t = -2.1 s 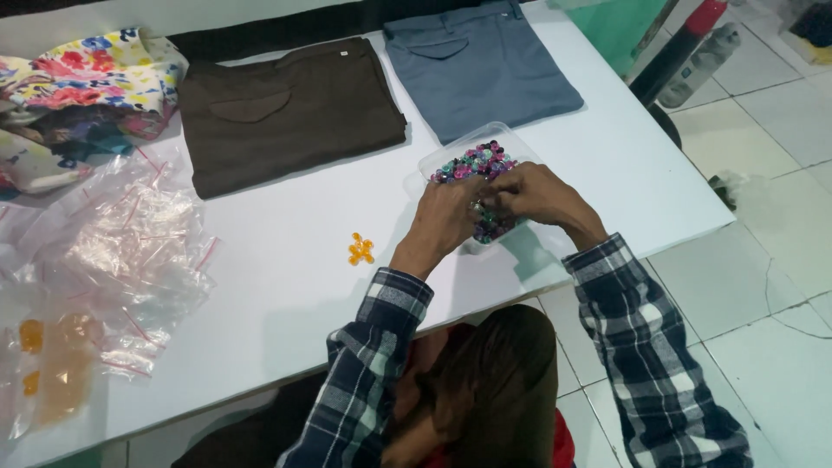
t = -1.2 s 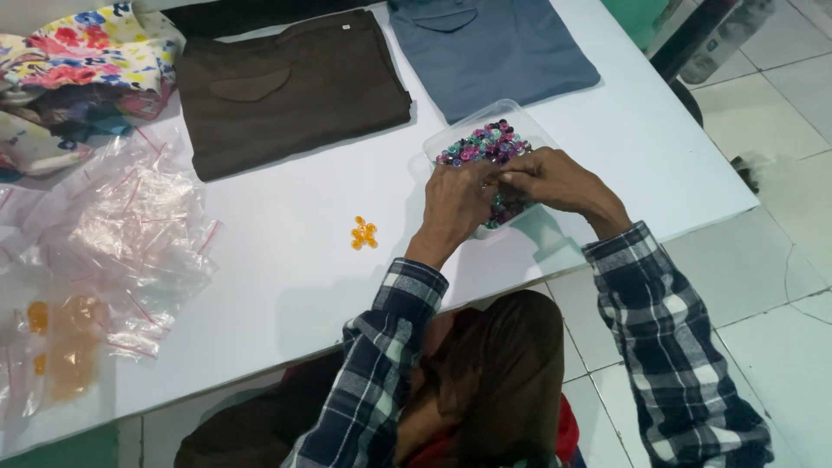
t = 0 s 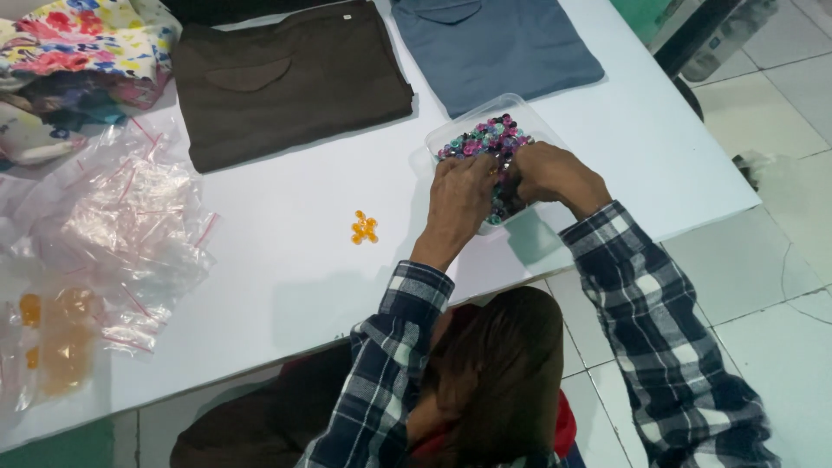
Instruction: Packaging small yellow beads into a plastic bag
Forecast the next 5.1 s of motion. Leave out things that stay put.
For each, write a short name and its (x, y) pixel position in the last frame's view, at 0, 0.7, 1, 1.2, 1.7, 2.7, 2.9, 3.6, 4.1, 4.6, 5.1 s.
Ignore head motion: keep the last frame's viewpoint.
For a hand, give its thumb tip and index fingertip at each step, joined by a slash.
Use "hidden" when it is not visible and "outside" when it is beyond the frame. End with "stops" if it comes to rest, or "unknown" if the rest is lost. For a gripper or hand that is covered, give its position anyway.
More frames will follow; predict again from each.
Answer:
left hand: (495, 175)/(497, 166) (490, 179)/(496, 170) (492, 183)/(499, 171) (495, 183)/(500, 171) (495, 183)/(501, 170) (499, 171)/(501, 167) (480, 176)/(478, 163) (361, 253)/(355, 237) (360, 247)/(350, 224) (349, 255)/(348, 230) (350, 253)/(346, 226)
right hand: (528, 192)/(525, 187) (514, 179)/(504, 172) (515, 176)/(503, 165) (514, 163)/(507, 151) (515, 171)/(510, 153) (510, 156)/(506, 148) (498, 160)/(500, 152) (374, 252)/(378, 231) (370, 247)/(363, 204) (357, 249)/(348, 222) (354, 250)/(346, 222)

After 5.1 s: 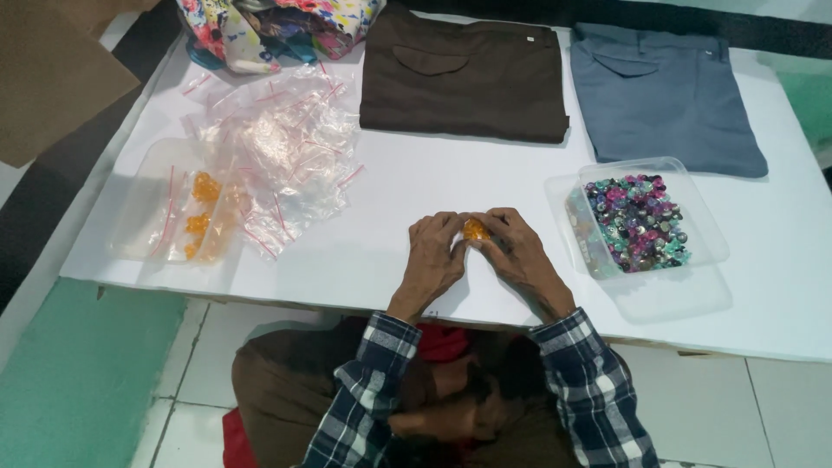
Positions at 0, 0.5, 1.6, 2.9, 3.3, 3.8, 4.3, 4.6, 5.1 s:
small clear zip bag with red seal: hidden hidden hidden (337, 185) (348, 184) (352, 181) (363, 156) (373, 144) (359, 156)
left hand: (464, 243)/(470, 218) (465, 243)/(471, 221) (458, 245)/(466, 220) (328, 198)/(306, 179) (335, 181)/(317, 164) (326, 178)/(321, 172) (334, 160)/(330, 154) (360, 168)/(355, 167) (352, 164)/(355, 165)
right hand: (473, 241)/(473, 214) (475, 240)/(473, 216) (472, 243)/(470, 213) (365, 187)/(358, 177) (370, 180)/(375, 161) (376, 180)/(407, 153) (379, 168)/(376, 160) (372, 170)/(374, 172) (363, 181)/(362, 165)

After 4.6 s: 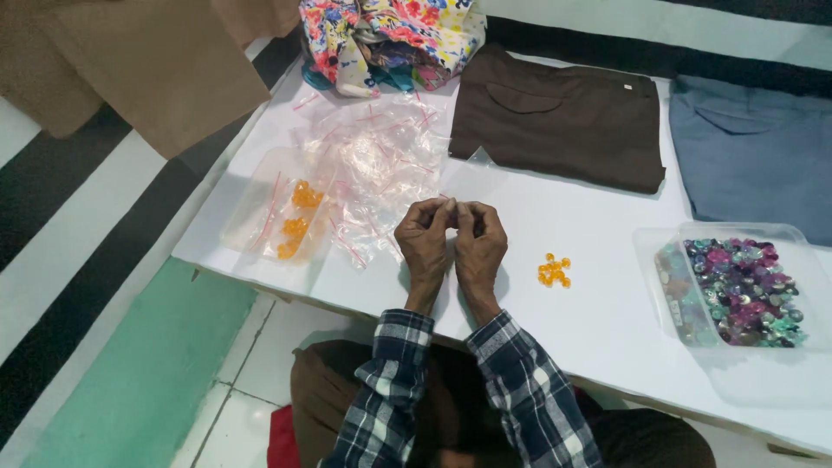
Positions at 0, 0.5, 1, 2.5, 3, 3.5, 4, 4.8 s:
small clear zip bag with red seal: (468, 179) (454, 189) (459, 197) (466, 200) (509, 198) (533, 231) (534, 243) (519, 259)
left hand: (452, 201)/(447, 199) (447, 196)/(448, 197) (460, 203)/(457, 201) (465, 210)/(465, 208) (493, 202)/(501, 194) (521, 237)/(546, 203) (519, 230)/(526, 231) (509, 255)/(511, 250)
right hand: (464, 204)/(464, 206) (453, 213)/(455, 198) (471, 211)/(465, 201) (484, 209)/(483, 206) (535, 232)/(517, 222) (552, 235)/(540, 235) (559, 253)/(555, 228) (569, 284)/(571, 271)

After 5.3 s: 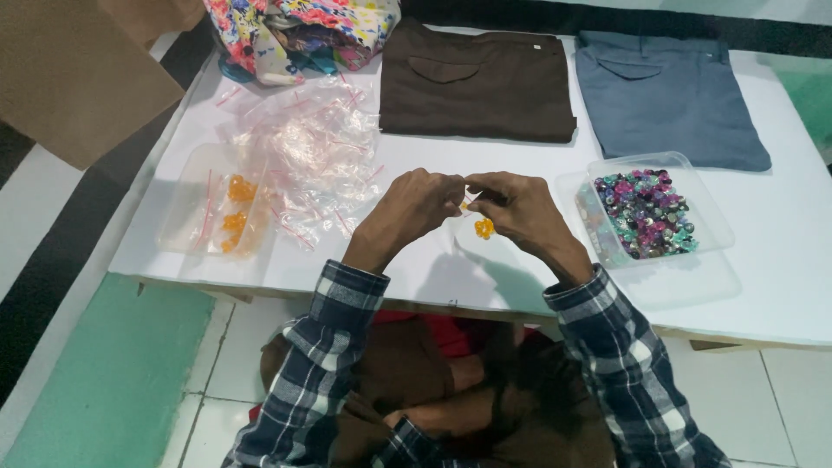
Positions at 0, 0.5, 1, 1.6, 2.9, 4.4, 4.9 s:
bunch of small yellow beads: (485, 227) (485, 227) (485, 227) (485, 227) (485, 227) (437, 219) (446, 219)
small clear zip bag with red seal: (459, 211) (444, 207) (452, 210) (453, 211) (441, 209) (443, 210) (451, 211)
left hand: (453, 209)/(460, 200) (435, 202)/(439, 198) (441, 208)/(446, 204) (444, 210)/(445, 205) (432, 209)/(433, 204) (433, 209)/(435, 205) (442, 210)/(444, 205)
right hand: (472, 205)/(463, 181) (485, 216)/(477, 190) (498, 234)/(494, 221) (466, 200)/(465, 184) (489, 218)/(478, 202) (474, 237)/(468, 227) (462, 202)/(456, 189)

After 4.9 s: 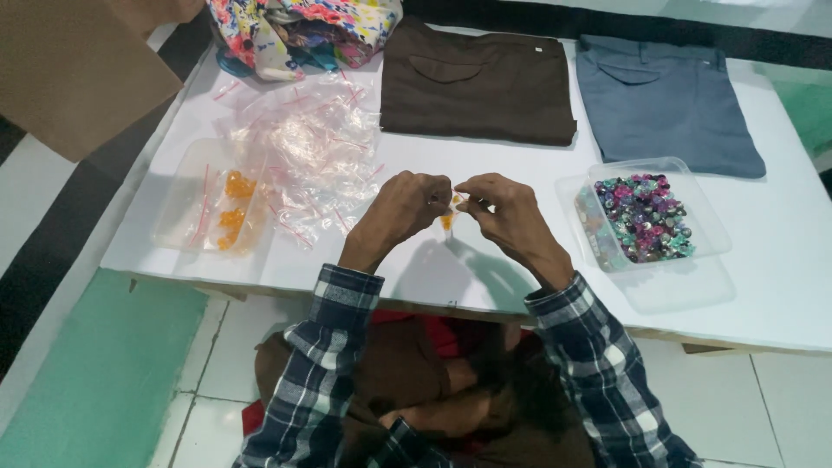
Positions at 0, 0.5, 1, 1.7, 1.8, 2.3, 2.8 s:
bunch of small yellow beads: (447, 220) (440, 215) (427, 210) (451, 213) (462, 205) (464, 220) (456, 238)
small clear zip bag with red seal: (452, 212) (445, 207) (431, 202) (452, 205) (463, 200) (465, 217) (458, 223)
left hand: (443, 210)/(445, 206) (435, 207)/(438, 202) (423, 203)/(421, 198) (437, 207)/(446, 192) (448, 216)/(456, 155) (467, 215)/(474, 207) (463, 219)/(457, 194)
right hand: (464, 203)/(458, 190) (483, 199)/(478, 194) (440, 251)/(437, 245) (466, 204)/(462, 198) (474, 197)/(473, 195) (476, 203)/(474, 198) (470, 205)/(473, 202)

